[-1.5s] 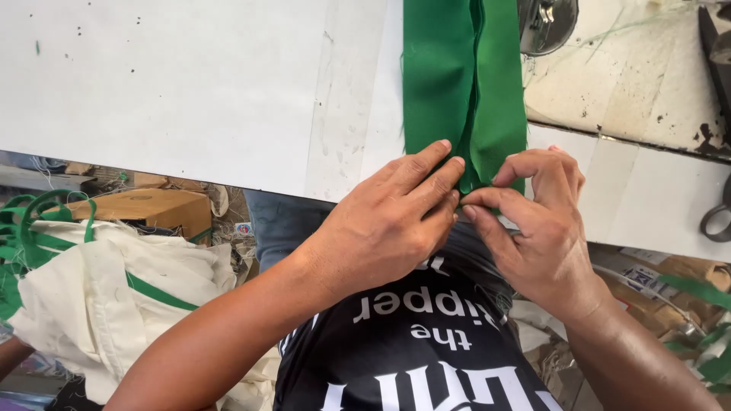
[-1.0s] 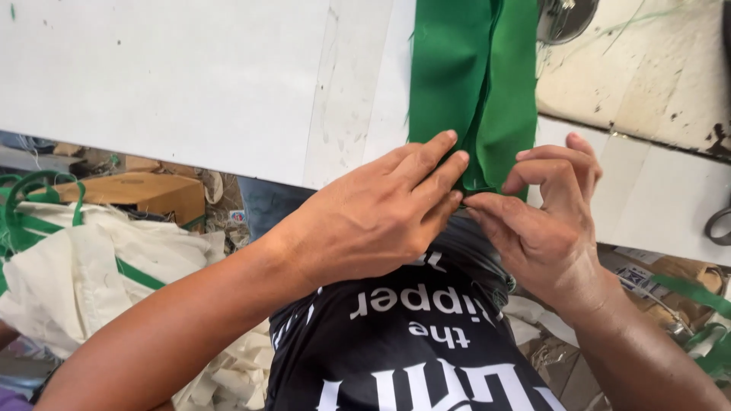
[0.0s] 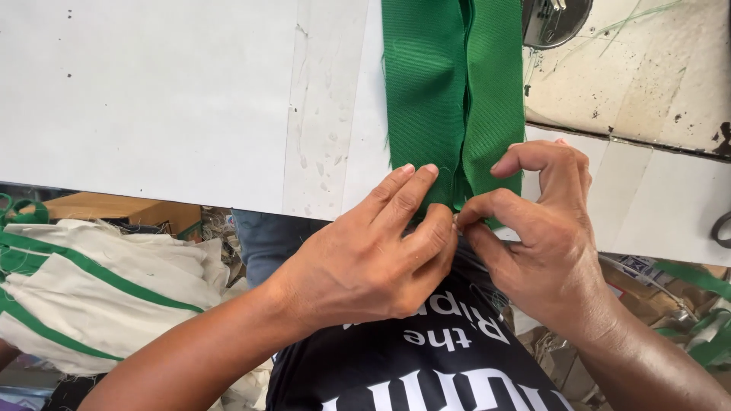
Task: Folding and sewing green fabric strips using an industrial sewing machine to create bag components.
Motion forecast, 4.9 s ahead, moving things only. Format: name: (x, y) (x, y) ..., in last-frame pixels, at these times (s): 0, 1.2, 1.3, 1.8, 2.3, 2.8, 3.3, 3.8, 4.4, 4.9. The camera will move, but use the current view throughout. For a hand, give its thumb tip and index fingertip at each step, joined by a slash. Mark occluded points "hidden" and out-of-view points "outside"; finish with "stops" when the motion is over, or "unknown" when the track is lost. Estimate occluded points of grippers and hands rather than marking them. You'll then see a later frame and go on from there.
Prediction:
green fabric panel with zipper: (455, 86) (453, 80) (452, 83) (459, 73) (455, 78) (458, 68) (464, 62) (443, 75) (449, 76) (469, 40)
left hand: (444, 237)/(449, 223) (453, 215)/(438, 224) (449, 213)/(444, 211) (434, 215)/(427, 233) (424, 219)/(412, 233) (425, 222)/(407, 246) (427, 220)/(419, 239) (415, 225)/(396, 249) (421, 221)/(398, 250) (433, 211)/(422, 222)
right hand: (474, 212)/(465, 220) (469, 229)/(457, 226) (501, 233)/(467, 219) (468, 269)/(442, 241) (455, 218)/(448, 221) (459, 220)/(440, 225) (440, 211)/(451, 218) (446, 258)/(459, 236) (438, 209)/(439, 214) (446, 200)/(450, 200)

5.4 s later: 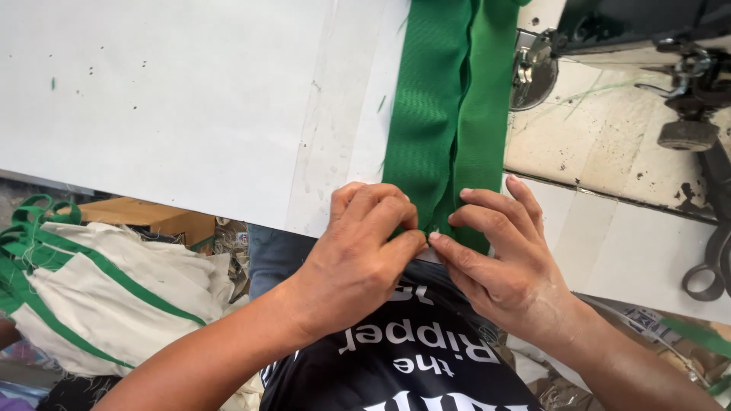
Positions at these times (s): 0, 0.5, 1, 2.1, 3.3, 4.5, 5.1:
green fabric panel with zipper: (455, 103) (457, 100) (456, 104) (458, 106) (452, 110) (422, 124) (420, 121)
left hand: (417, 231)/(407, 245) (418, 228)/(413, 239) (420, 249)/(420, 247) (424, 222)/(412, 236) (419, 225)/(393, 234) (393, 255)/(383, 258) (388, 250)/(391, 252)
right hand: (439, 242)/(434, 239) (441, 245)/(435, 235) (441, 247)/(431, 240) (434, 237)/(437, 235) (431, 244)/(426, 232) (419, 258)/(428, 247) (420, 254)/(428, 244)

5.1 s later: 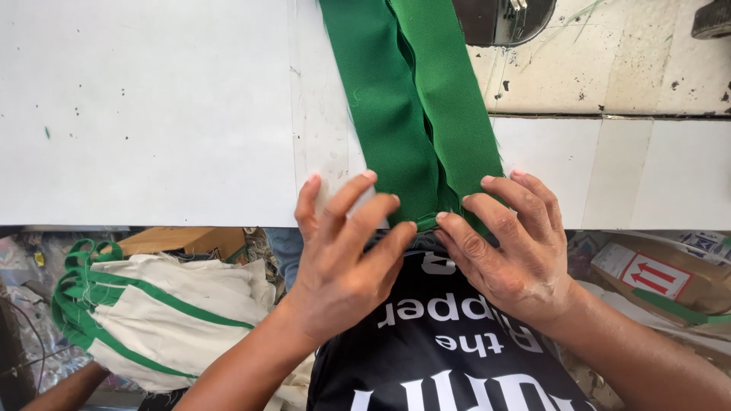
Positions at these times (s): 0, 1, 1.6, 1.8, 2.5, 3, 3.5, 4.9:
green fabric panel with zipper: (409, 86) (296, 116) (329, 101) (332, 104) (354, 102) (358, 101) (357, 105) (354, 45)
left hand: (404, 228)/(407, 229) (441, 103)/(442, 106) (481, 65)/(505, 35) (482, 64)/(514, 25) (483, 101)/(513, 88) (452, 128)/(505, 96) (469, 120)/(507, 88) (475, 67)/(508, 49)
right hand: (439, 225)/(445, 213) (446, 132)/(439, 140) (487, 105)/(486, 115) (499, 108)/(501, 118) (504, 94)/(496, 117) (549, 89)/(556, 140) (537, 98)/(518, 95) (496, 121)/(511, 62)

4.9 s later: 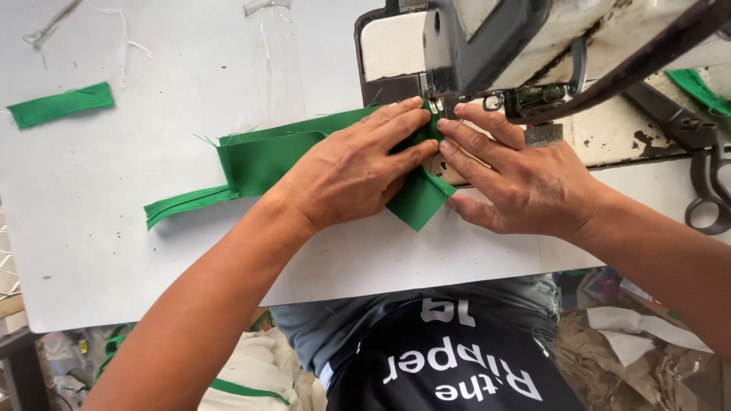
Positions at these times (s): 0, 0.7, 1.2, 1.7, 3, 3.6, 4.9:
green fabric panel with zipper: (320, 154) (319, 141) (327, 145) (326, 146) (319, 126) (354, 166) (515, 163)
left hand: (414, 157)/(436, 141) (420, 153)/(438, 139) (416, 150)/(435, 132) (409, 152)/(430, 131) (398, 136)/(425, 110) (426, 174)/(432, 123) (404, 138)/(421, 125)
right hand: (444, 191)/(446, 146) (462, 169)/(448, 136) (470, 154)/(451, 130) (504, 118)/(462, 93) outside/(722, 200) (453, 201)/(430, 172) (497, 205)/(496, 119)

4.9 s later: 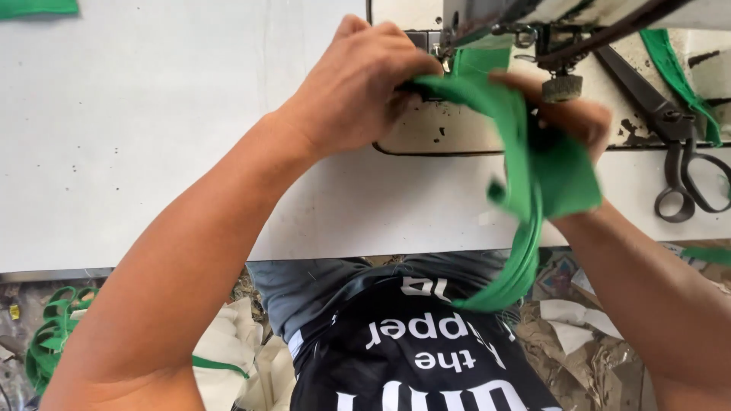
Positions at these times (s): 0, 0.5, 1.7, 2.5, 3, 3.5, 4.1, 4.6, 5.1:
green fabric panel with zipper: (514, 131) (467, 160) (437, 178) (433, 176) (431, 173) (432, 170) (442, 159) (463, 148) (533, 117)
left hand: (403, 97)/(423, 84) (436, 75)/(437, 84) (418, 124)/(440, 98) (419, 135)/(446, 99) (420, 148)/(443, 98) (414, 140)/(441, 96) (412, 135)/(442, 86) (409, 150)/(453, 129) (468, 110)/(436, 130)
right hand: (493, 171)/(500, 84) (491, 120)/(486, 101) (442, 160)/(459, 144) (451, 159)/(458, 119) (444, 169)/(452, 105) (441, 169)/(448, 104) (487, 167)/(449, 113) (496, 240)/(477, 199) (576, 126)/(562, 115)

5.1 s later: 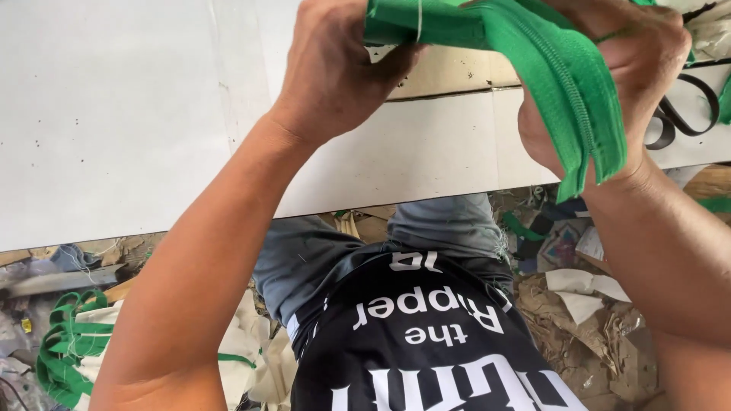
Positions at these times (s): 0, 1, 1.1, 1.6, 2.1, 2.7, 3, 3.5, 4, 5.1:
green fabric panel with zipper: (480, 25) (408, 94) (408, 91) (400, 41) (406, 27) (417, 16) (421, 22) (417, 11) outside (395, 22)
left hand: (419, 36)/(388, 60) (379, 161)/(412, 128) (371, 168)/(413, 135) (357, 132)/(400, 90) (372, 95)/(399, 55) (365, 59)/(367, 49) (420, 75)/(408, 33) (383, 43)/(390, 47) (399, 41)/(399, 54) (398, 80)/(376, 107)
right hand: (518, 17)/(505, 13) (460, 156)/(418, 147) (459, 157)/(417, 148) (443, 104)/(410, 104) (446, 107)/(417, 81) (441, 40)/(440, 27) (455, 45)/(450, 27) (453, 44)/(443, 41) (441, 63)/(431, 33) (404, 96)/(413, 100)

